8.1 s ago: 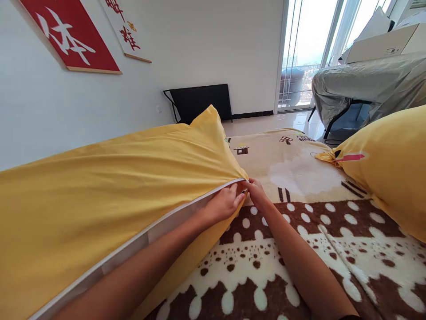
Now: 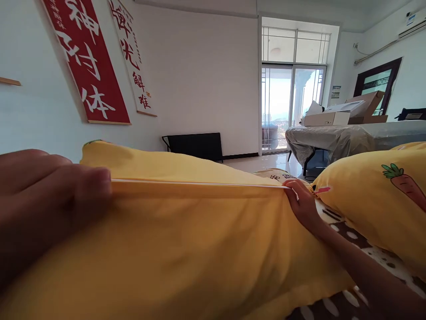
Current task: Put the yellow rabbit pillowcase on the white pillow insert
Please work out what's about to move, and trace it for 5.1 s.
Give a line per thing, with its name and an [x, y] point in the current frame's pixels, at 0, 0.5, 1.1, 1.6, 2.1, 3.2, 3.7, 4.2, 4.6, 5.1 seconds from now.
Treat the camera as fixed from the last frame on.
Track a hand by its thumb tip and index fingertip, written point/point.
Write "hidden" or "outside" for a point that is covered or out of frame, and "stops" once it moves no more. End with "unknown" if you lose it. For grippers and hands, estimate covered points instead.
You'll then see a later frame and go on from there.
pillow in yellow zippered pillowcase: [196, 233] [218, 259] [214, 195] [216, 199] [201, 207] [210, 199] [212, 198] [212, 200] [215, 198] [211, 199]
right hand: [287, 189]/[285, 192] [282, 221]/[288, 211] [263, 164]/[268, 172] [263, 213]/[261, 214] [274, 221]/[270, 222] [280, 204]/[280, 206] [278, 204]/[278, 204] stops

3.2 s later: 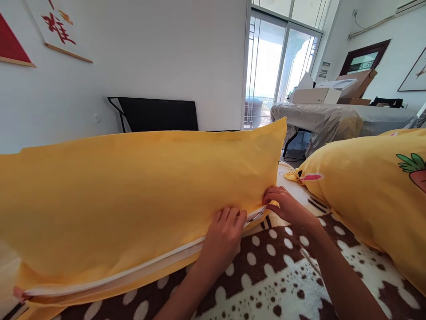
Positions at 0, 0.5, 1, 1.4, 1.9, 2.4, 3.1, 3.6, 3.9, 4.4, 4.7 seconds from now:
pillow in yellow zippered pillowcase: [153, 206] [155, 206] [158, 208] [163, 203] [158, 204] [158, 205] [158, 206] [158, 204] stops
left hand: [234, 227]/[243, 220] [256, 240]/[264, 224] [256, 210]/[258, 212] [257, 207]/[257, 211] [253, 211]/[256, 213] [257, 213]/[257, 215] [252, 213]/[254, 214] [248, 219]/[252, 216] [248, 213]/[248, 219] [246, 214]/[249, 219] [243, 212]/[245, 218]
right hand: [266, 205]/[265, 208] [263, 205]/[264, 206] [262, 203]/[263, 205] [261, 204]/[263, 205] [261, 205]/[261, 207] [260, 208]/[259, 210] [260, 208]/[259, 209] [262, 208]/[259, 210] [264, 204]/[263, 208] [253, 210]/[250, 212] [251, 210]/[249, 211]

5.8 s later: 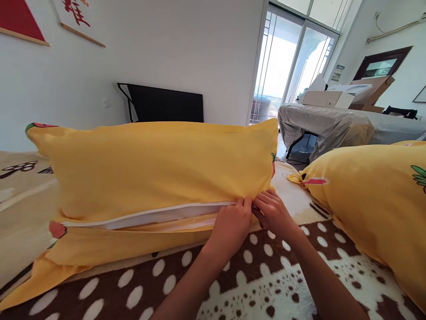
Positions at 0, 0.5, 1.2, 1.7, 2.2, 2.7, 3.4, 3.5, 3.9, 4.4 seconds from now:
pillow in yellow zippered pillowcase: [163, 191] [163, 190] [163, 189] [164, 189] [163, 188] [148, 197] [162, 190] [165, 193] stops
left hand: [243, 211]/[247, 210] [246, 207]/[245, 211] [238, 207]/[238, 214] [223, 205]/[220, 215] [199, 208]/[196, 219] [185, 219]/[182, 228] [185, 213]/[187, 218] [179, 216]/[181, 222] [127, 220]/[128, 226] [107, 233]/[108, 237]
right hand: [252, 205]/[255, 213] [251, 207]/[252, 209] [252, 207]/[254, 209] [253, 206]/[254, 208] [253, 206]/[255, 208] [217, 220]/[213, 217] [197, 216]/[198, 218] [196, 219]/[199, 220] [202, 220]/[205, 222] [202, 224]/[204, 226]

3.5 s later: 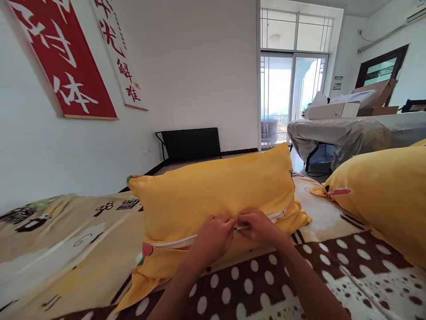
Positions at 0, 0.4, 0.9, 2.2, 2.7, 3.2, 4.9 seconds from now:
pillow in yellow zippered pillowcase: [218, 212] [218, 210] [217, 213] [227, 208] [227, 208] [226, 208] [221, 238]
left hand: [231, 228]/[232, 233] [199, 232]/[198, 238] [189, 242]/[189, 246] [169, 251]/[164, 261] [151, 252]/[140, 263] [143, 253]/[136, 263] unknown
right hand: [242, 231]/[244, 231] [247, 231]/[251, 231] [247, 235]/[249, 236] [193, 251]/[194, 250] [195, 251]/[196, 250] [197, 255]/[198, 256] [346, 172]/[341, 174]

